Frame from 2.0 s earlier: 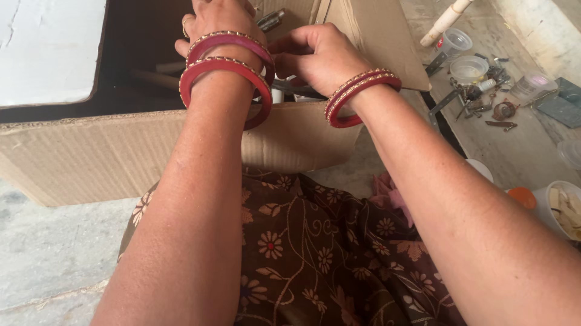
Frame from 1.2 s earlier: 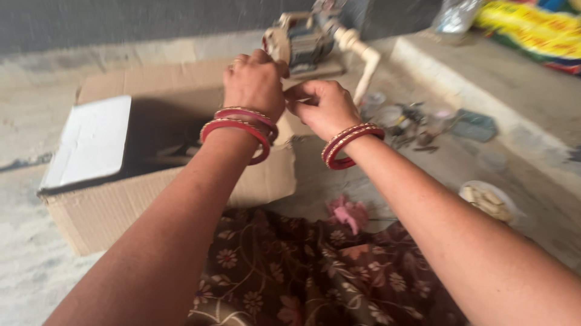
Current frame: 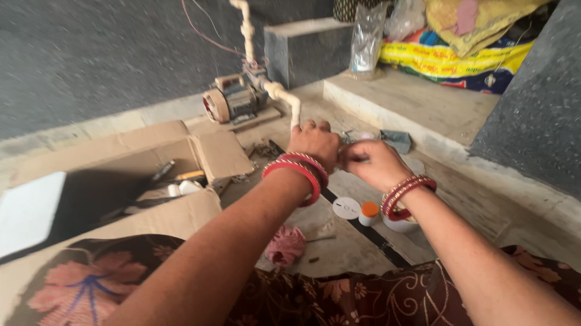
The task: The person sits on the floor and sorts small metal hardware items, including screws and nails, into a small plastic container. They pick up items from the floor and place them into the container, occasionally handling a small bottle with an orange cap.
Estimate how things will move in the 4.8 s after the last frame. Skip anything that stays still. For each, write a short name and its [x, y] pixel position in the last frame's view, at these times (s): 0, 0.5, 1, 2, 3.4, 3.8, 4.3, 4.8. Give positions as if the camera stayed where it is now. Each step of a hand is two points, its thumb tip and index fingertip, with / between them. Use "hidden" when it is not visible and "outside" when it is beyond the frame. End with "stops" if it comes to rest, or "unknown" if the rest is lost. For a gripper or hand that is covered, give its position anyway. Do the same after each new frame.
white round plastic cover plate: [346, 208] [346, 208] [346, 208] [340, 213] [330, 211] stops
long thin nail: [320, 239] [320, 239] [320, 239] [320, 239] [320, 239] [298, 235] [306, 238] [299, 251]
left hand: [330, 155]/[328, 147] [331, 190]/[333, 187] [337, 215]/[338, 207] [331, 222]/[332, 214] [289, 230]/[286, 228] [287, 238]/[285, 233] [295, 231]/[294, 230] [280, 227]/[292, 211]
right hand: [344, 165]/[340, 162] [364, 194]/[361, 188] [365, 189]/[362, 184] [371, 225]/[362, 212] [313, 258]/[311, 252] [317, 254]/[318, 251] [325, 244]/[321, 233] [323, 238]/[320, 233]

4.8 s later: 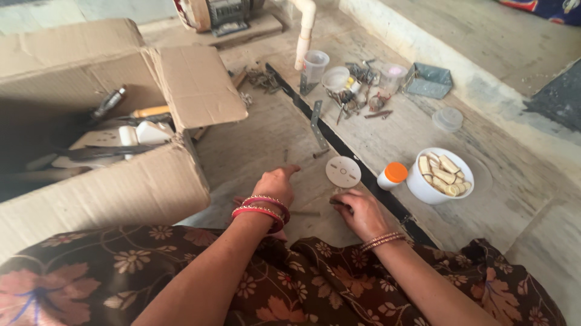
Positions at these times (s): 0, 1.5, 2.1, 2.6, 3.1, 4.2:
left hand: [281, 190]/[296, 167] [279, 203]/[284, 190] [273, 175]/[277, 164] [268, 177]/[275, 167] [264, 175]/[272, 161] [256, 158]/[247, 126]
right hand: [336, 205]/[333, 199] [319, 250]/[313, 246] [312, 185]/[318, 181] [294, 172]/[291, 161] [307, 145]/[303, 147] [271, 158]/[270, 162]

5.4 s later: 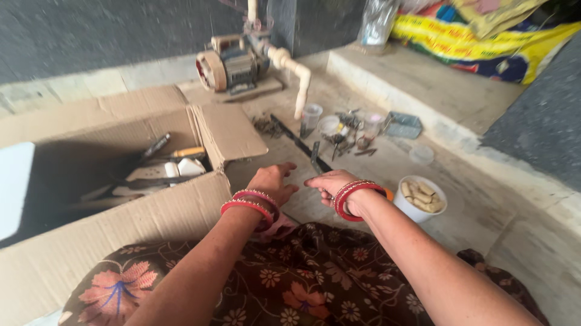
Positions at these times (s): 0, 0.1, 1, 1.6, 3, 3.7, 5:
clear plastic cup: [311, 116] [311, 116] [311, 116] [311, 116] [321, 111] [325, 120] hidden
handful of small screws: hidden [336, 182] [370, 151] [354, 168] [352, 151] [357, 156] [338, 192]
left hand: [296, 189]/[294, 164] [312, 178]/[307, 151] [352, 149]/[345, 125] [346, 178]/[339, 171] [321, 120]/[320, 116] [327, 130]/[327, 133] [328, 191]/[326, 181]
right hand: [308, 183]/[313, 188] [318, 170]/[327, 174] [368, 135]/[359, 127] [356, 153]/[351, 156] [356, 141]/[350, 139] [357, 157]/[357, 143] [345, 196]/[338, 174]

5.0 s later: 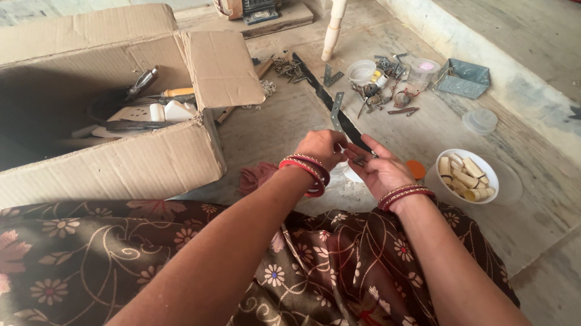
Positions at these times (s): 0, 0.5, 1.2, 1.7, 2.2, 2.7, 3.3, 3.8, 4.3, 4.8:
handful of small screws: [358, 160] [362, 156] hidden hidden hidden [351, 154] hidden hidden [332, 173] [332, 173]
left hand: [344, 158]/[344, 145] [352, 163]/[355, 154] [329, 152]/[332, 146] [349, 163]/[354, 156] [351, 164]/[353, 157] [343, 156]/[343, 152] [341, 163]/[349, 155] [337, 157]/[337, 145] [308, 156]/[316, 153] [289, 190]/[293, 188]
right hand: [366, 168]/[362, 136] [362, 160]/[355, 143] [362, 165]/[358, 139] [361, 159]/[359, 139] [360, 158]/[356, 134] [359, 156]/[353, 137] [351, 166]/[351, 135] [355, 159]/[352, 136] [343, 171]/[339, 165] [319, 216]/[312, 206]

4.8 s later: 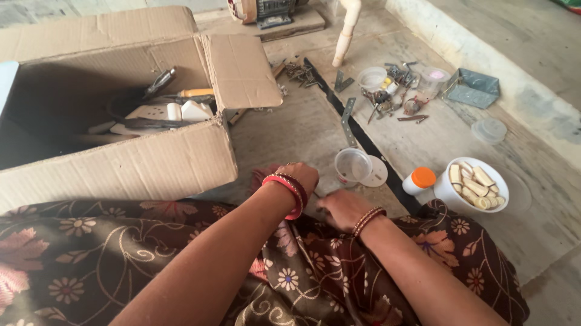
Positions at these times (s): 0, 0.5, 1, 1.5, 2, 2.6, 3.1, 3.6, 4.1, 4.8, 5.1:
clear plastic cup: [352, 168] [352, 168] [352, 168] [352, 168] [352, 168] [352, 168] [355, 168] [354, 175] [346, 190] [337, 171] [334, 173]
long thin nail: [317, 195] [317, 195] [319, 191] [321, 187] [378, 146] [381, 158] [357, 163] hidden hidden hidden hidden
left hand: [301, 191]/[304, 188] [297, 198]/[301, 196] [304, 189]/[304, 186] [309, 180]/[309, 181] [319, 161]/[316, 150] [320, 171]/[321, 161] [318, 169]/[324, 160] [319, 173]/[326, 164] [338, 202]/[347, 162] [321, 188]/[330, 150] [316, 190]/[325, 151]
right hand: [329, 217]/[322, 207] [323, 216]/[321, 214] [323, 204]/[322, 205] [322, 191]/[326, 182] [390, 155]/[386, 148] [390, 162]/[385, 154] [366, 167]/[365, 153] [364, 174]/[360, 163] [362, 173]/[358, 164] [339, 174]/[339, 137] [342, 175]/[348, 159]

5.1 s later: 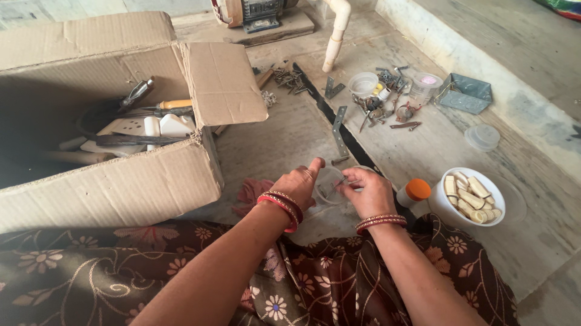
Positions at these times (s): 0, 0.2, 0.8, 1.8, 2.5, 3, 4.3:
clear plastic cup: [330, 187] [328, 185] [341, 181] stops
left hand: [310, 205]/[320, 165] [315, 203]/[313, 171] [282, 185]/[282, 156] [211, 157]/[216, 148] [251, 161]/[253, 148] [367, 164]/[371, 148] [350, 137]/[346, 133]
right hand: [338, 189]/[343, 172] [341, 179]/[340, 171] [328, 173]/[324, 157] [194, 176]/[193, 164] [251, 175]/[258, 161] [372, 172]/[361, 154] [369, 163]/[362, 142]

